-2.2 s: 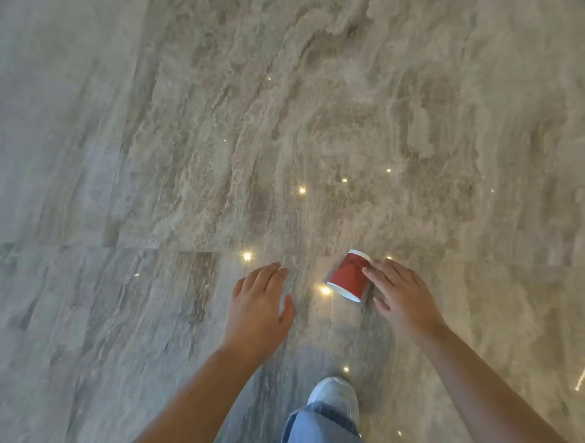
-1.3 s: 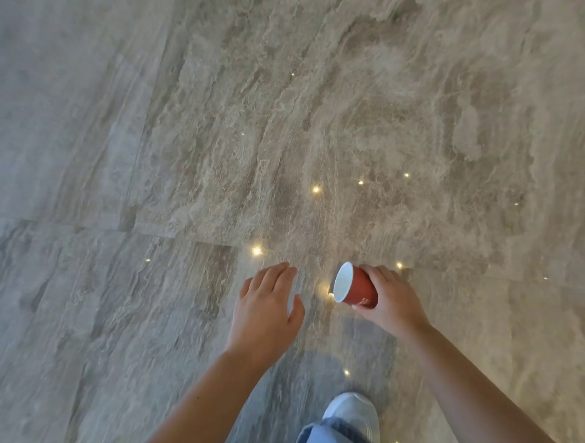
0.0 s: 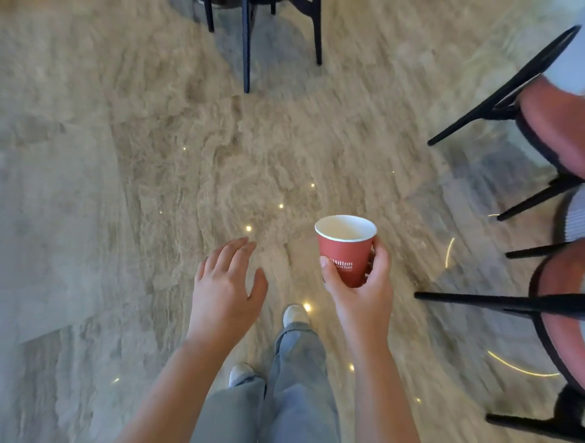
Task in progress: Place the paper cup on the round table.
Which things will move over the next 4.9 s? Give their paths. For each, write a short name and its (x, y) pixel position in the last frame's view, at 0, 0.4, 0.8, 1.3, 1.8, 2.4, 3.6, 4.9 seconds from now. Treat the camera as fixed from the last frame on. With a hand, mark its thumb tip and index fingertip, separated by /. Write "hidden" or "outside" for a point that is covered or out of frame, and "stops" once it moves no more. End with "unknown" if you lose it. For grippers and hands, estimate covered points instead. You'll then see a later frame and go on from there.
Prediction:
red paper cup: (346, 249) (479, 297) outside outside outside outside outside outside
left hand: (259, 268)/(251, 250) (329, 283)/(327, 250) (488, 180)/(482, 146) (509, 17)/outside outside outside outside outside
right hand: (319, 263)/(361, 234) (419, 308)/(489, 268) outside outside outside outside outside outside

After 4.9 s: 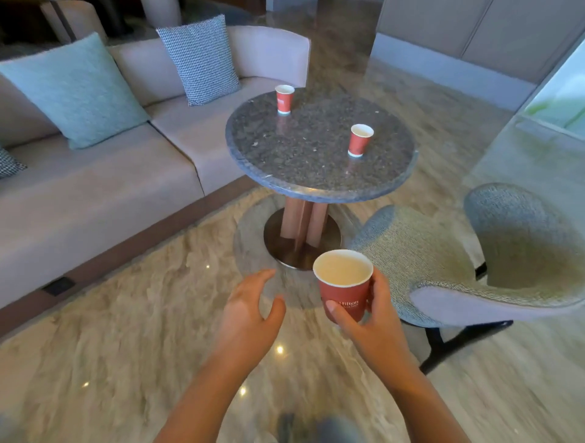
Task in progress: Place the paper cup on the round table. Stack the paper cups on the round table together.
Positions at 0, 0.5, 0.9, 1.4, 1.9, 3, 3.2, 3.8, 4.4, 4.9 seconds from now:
red paper cup: (344, 283) (332, 145) (321, 112) (290, 87) (303, 87) (319, 96) (317, 94) (307, 90) (304, 82) (284, 78)
red paper cup: (359, 140) (359, 140) (359, 140) (359, 140) (359, 140) (361, 137) (358, 121) (332, 85) (315, 91) (294, 87)
left hand: (280, 291)/(276, 263) (319, 156)/(306, 139) (331, 118)/(312, 102) (294, 89)/(288, 82) (307, 98)/(304, 79) (324, 105)/(320, 85) (322, 103)/(319, 84) (313, 100)/(314, 80) (314, 94)/(315, 70) (296, 88)/(293, 66)
right hand: (325, 302)/(354, 264) (322, 161)/(340, 130) (316, 122)/(325, 103) (311, 114)/(329, 98) (349, 118)/(373, 109) (352, 128)/(374, 126) (351, 112)/(373, 110) (332, 76)/(343, 73) (314, 83)/(321, 82) (294, 79)/(299, 78)

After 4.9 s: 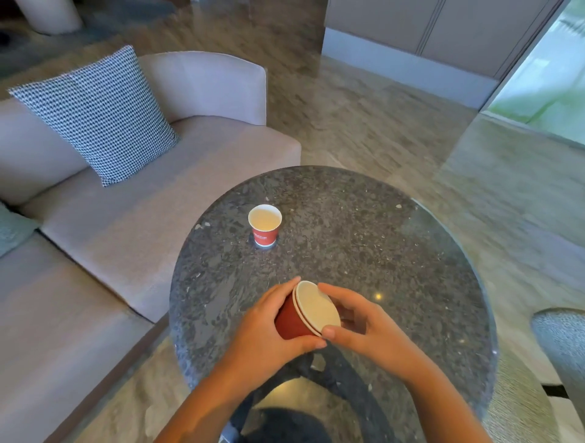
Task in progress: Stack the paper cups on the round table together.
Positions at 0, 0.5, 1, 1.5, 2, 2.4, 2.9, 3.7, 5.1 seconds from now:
red paper cup: (292, 318) (217, 277) (197, 258) (188, 253) (196, 255) (223, 274) (261, 297) (305, 298) (431, 336)
red paper cup: (312, 309) (230, 268) (206, 249) (197, 246) (207, 248) (236, 266) (276, 288) (318, 288) (438, 328)
red paper cup: (265, 226) (265, 226) (265, 226) (265, 223) (272, 231) (304, 250) (343, 263) (351, 277) (445, 320)
left hand: (326, 342)/(308, 279) (240, 288)/(216, 245) (213, 263)/(193, 232) (203, 257)/(189, 234) (216, 262)/(199, 233) (244, 286)/(226, 243) (289, 318)/(270, 259) (340, 325)/(326, 254) (464, 368)/(447, 298)
right hand: (321, 332)/(317, 286) (269, 270)/(278, 243) (253, 231)/(281, 205) (246, 230)/(278, 204) (254, 235)/(284, 211) (285, 257)/(319, 227) (328, 286)/(364, 232) (352, 316)/(366, 245) (503, 336)/(478, 309)

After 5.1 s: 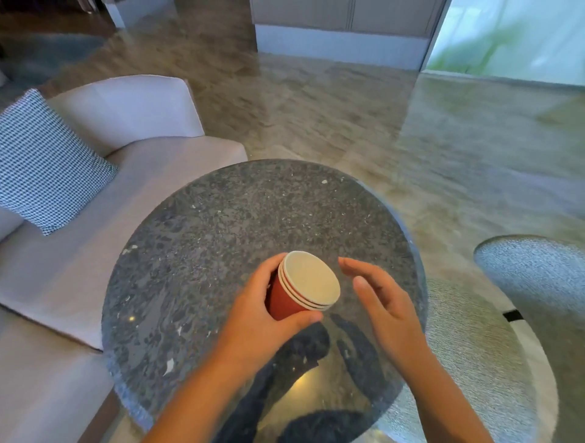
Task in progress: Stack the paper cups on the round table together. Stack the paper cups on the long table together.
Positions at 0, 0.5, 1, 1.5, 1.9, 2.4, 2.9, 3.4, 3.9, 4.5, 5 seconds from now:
red paper cup: (287, 298) (292, 330) outside hidden hidden hidden hidden hidden hidden hidden hidden
red paper cup: (300, 288) (306, 321) outside hidden hidden hidden hidden hidden hidden hidden hidden
red paper cup: (309, 279) (317, 312) outside hidden hidden hidden hidden hidden hidden hidden hidden
left hand: (322, 319)/(297, 258) (317, 359)/(311, 294) outside unknown
right hand: (352, 279)/(338, 261) (371, 370)/(393, 346) outside unknown

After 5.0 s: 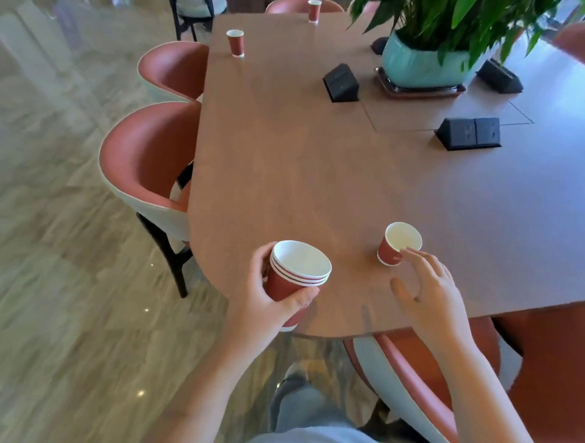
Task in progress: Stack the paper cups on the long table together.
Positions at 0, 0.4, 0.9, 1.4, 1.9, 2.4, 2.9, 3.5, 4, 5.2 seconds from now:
red paper cup: (290, 290) (316, 229) (316, 196) (324, 189) (322, 187) (321, 201) (331, 193) (331, 204) (277, 205) outside
red paper cup: (296, 273) (324, 220) (324, 190) (332, 183) (331, 185) (329, 199) (339, 191) (340, 201) (285, 201) outside
red paper cup: (301, 261) (330, 212) (330, 184) (338, 178) (339, 182) (335, 198) (344, 190) (345, 200) (291, 198) outside
red paper cup: (398, 244) (398, 244) (397, 242) (398, 243) (382, 199) (363, 190) (357, 197) (352, 205) (298, 204) outside
left hand: (319, 296)/(289, 244) (336, 240)/(322, 201) (335, 208)/(324, 172) (343, 196)/(332, 170) (343, 200)/(336, 171) (337, 219)/(333, 182) (349, 217)/(350, 170) (354, 225)/(346, 180) (306, 214)/(285, 182) outside
right hand: (394, 281)/(401, 254) (395, 248)/(417, 228) (384, 241)/(416, 222) (383, 236)/(409, 222) (375, 196)/(397, 175) (364, 189)/(378, 165) (358, 189)/(362, 175) (347, 200)/(350, 184) (298, 202)/(300, 188) (16, 191)/(27, 177)

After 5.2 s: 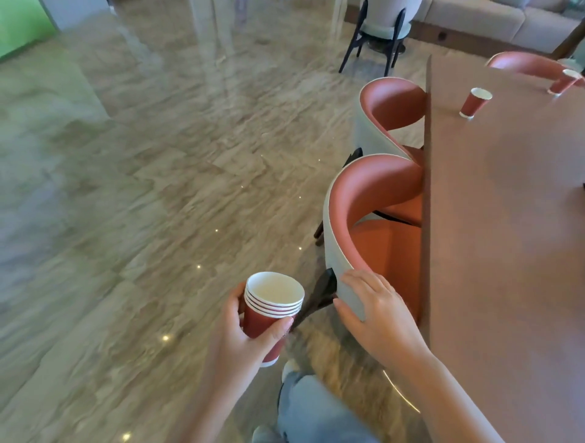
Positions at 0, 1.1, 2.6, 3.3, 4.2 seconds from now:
red paper cup: (265, 322) (281, 92) (398, 17) (431, 13) (465, 38)
red paper cup: (271, 306) (285, 88) (404, 16) (437, 12) (470, 39)
red paper cup: (272, 299) (287, 85) (407, 15) (440, 12) (474, 39)
red paper cup: (275, 290) (290, 82) (410, 14) (443, 11) (477, 39)
left hand: (289, 328)/(259, 286) (297, 95)/(285, 81) (402, 20)/(411, 11) (432, 12)/(445, 12) (466, 40)/(480, 39)
right hand: (335, 298)/(338, 273) (326, 116)/(331, 111) (412, 61)/(421, 60) (435, 37)/(447, 38) (475, 76)/(489, 82)

